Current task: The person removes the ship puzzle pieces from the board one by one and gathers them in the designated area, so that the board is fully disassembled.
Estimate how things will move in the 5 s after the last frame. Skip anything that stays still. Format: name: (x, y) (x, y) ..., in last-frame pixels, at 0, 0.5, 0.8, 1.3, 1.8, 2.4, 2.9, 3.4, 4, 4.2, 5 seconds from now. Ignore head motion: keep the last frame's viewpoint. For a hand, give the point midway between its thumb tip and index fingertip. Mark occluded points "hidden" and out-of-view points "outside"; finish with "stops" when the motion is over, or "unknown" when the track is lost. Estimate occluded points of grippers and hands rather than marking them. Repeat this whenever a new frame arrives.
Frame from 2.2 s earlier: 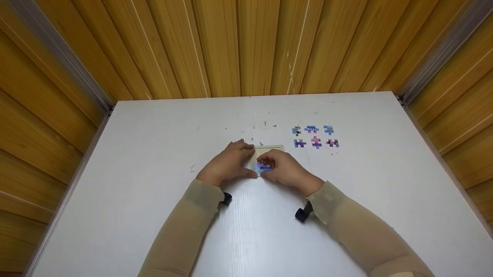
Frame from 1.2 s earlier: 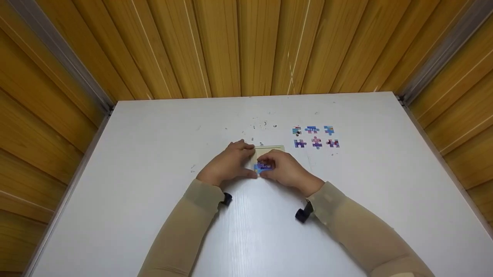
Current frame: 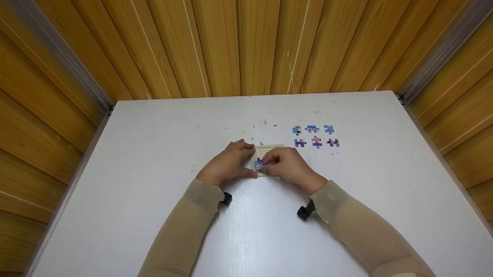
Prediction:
blue and green corner puzzle piece: (259, 164) (269, 153) (280, 150) (291, 148) (300, 150) (302, 154) (301, 158) (302, 157) (302, 158) (302, 157) hidden
right hand: (266, 170) (277, 160) (288, 158) (299, 155) (308, 157) (310, 159) (309, 164) (310, 164) (310, 164) (308, 162) (290, 153)

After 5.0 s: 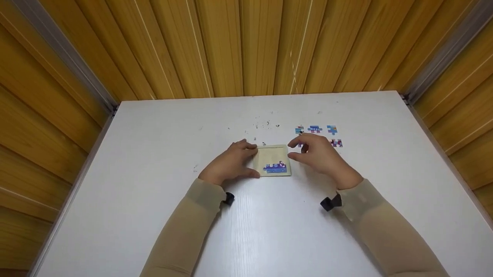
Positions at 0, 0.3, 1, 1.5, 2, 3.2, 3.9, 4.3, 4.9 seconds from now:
right hand: (293, 154) (281, 155) (278, 165) (277, 169) stops

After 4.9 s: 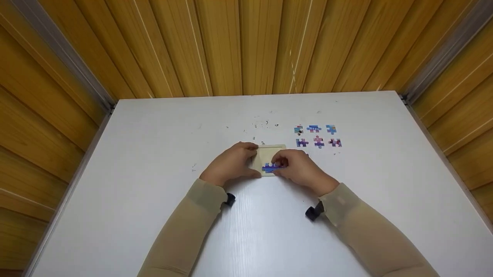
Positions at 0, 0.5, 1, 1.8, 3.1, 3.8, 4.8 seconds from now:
blue edge puzzle piece with side tabs: (270, 168) (269, 167) (277, 161) (315, 146) (323, 157) stops
right hand: (277, 171) (278, 169) (286, 163) (323, 149) (331, 156) (315, 143) (285, 159)

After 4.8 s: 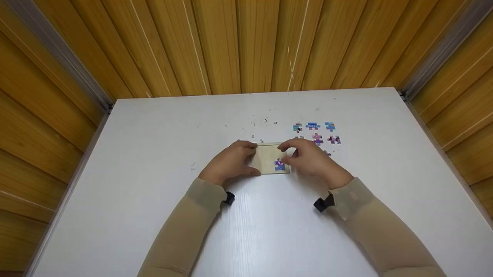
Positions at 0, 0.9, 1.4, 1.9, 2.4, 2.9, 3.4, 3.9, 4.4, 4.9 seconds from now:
blue and pink corner puzzle piece: (280, 165) (279, 164) (279, 165) (280, 165) (280, 165) (276, 162) (281, 151) (288, 142) (307, 145) (331, 142)
right hand: (284, 157) (280, 167) (280, 168) (281, 169) (281, 169) (279, 165) (285, 153) (292, 144) (310, 147) (333, 141)

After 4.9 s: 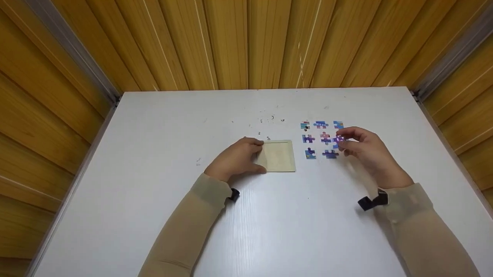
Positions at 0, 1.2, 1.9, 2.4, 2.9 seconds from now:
blue and pink corner puzzle piece: (339, 142) (346, 152) stops
right hand: (341, 141) (350, 152) (352, 155) stops

